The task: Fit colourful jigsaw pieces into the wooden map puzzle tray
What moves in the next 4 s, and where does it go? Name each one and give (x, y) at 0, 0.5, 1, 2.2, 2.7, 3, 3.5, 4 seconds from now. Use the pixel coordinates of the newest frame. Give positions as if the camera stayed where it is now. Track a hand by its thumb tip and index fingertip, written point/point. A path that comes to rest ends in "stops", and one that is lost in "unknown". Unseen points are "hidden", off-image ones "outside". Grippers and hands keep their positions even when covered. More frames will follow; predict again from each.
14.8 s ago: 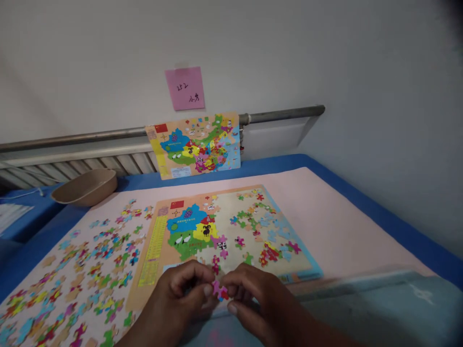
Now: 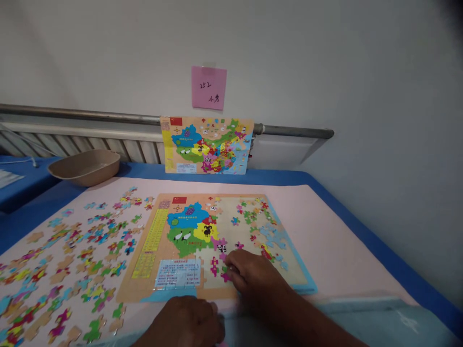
left hand: (227, 340)/(214, 338) (226, 340)/(214, 339) (226, 343)/(214, 339) (220, 320)/(218, 316) (208, 308)/(218, 293) (206, 310)/(216, 298) (212, 308)/(216, 292) (210, 306)/(217, 292)
right hand: (232, 272)/(232, 275) (232, 280)/(234, 280) (230, 281)/(228, 278) (232, 268)/(230, 275) (234, 274)/(229, 277) (236, 275)/(228, 276) (233, 272)/(228, 276) (233, 271)/(228, 275)

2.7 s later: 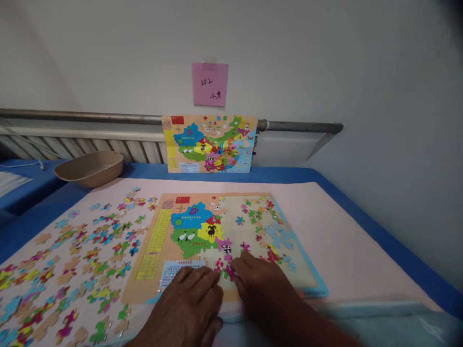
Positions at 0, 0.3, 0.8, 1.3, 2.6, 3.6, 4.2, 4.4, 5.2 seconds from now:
left hand: (213, 311)/(223, 296) (212, 313)/(222, 300) (218, 311)/(221, 294) (215, 309)/(222, 295) (209, 311)/(222, 297) (217, 316)/(224, 288) (230, 309)/(222, 285) (223, 283)/(221, 281) (229, 316)/(224, 284)
right hand: (240, 275)/(234, 278) (242, 277)/(234, 278) (239, 273)/(234, 277) (238, 273)/(234, 277) (236, 270)/(235, 276) (232, 270)/(233, 274) (238, 271)/(232, 280) (241, 272)/(231, 277) (243, 280)/(226, 277)

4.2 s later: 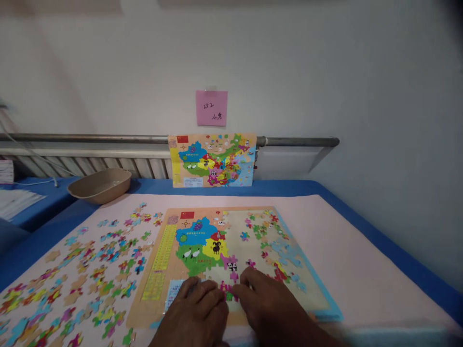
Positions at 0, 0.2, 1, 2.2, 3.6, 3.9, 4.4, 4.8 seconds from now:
left hand: (237, 335)/(228, 307) (229, 304)/(226, 303) (236, 343)/(229, 306) (228, 346)/(227, 316) (224, 342)/(229, 322) (220, 339)/(230, 319) (228, 341)/(234, 321) outside/(240, 309)
right hand: (244, 292)/(238, 301) (247, 293)/(237, 299) (249, 302)/(231, 298) (246, 301)/(235, 304) (240, 307)/(233, 304) (244, 298)/(236, 300) (248, 296)/(243, 303) (241, 306)/(238, 308)

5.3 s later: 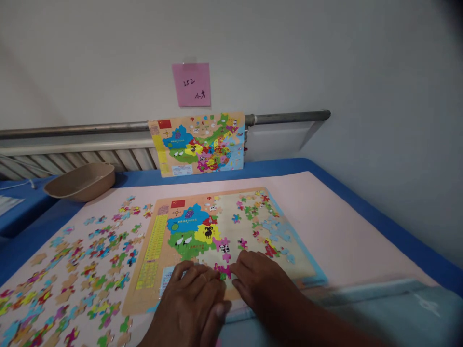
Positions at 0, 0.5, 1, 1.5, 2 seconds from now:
left hand: (222, 300)/(227, 291) (220, 300)/(225, 289) (217, 297)/(224, 289) (215, 294)/(225, 289) (216, 299)/(215, 309)
right hand: (238, 277)/(236, 283) (239, 279)/(234, 284) (241, 279)/(238, 285) (241, 277)/(237, 284) (237, 267)/(239, 282)

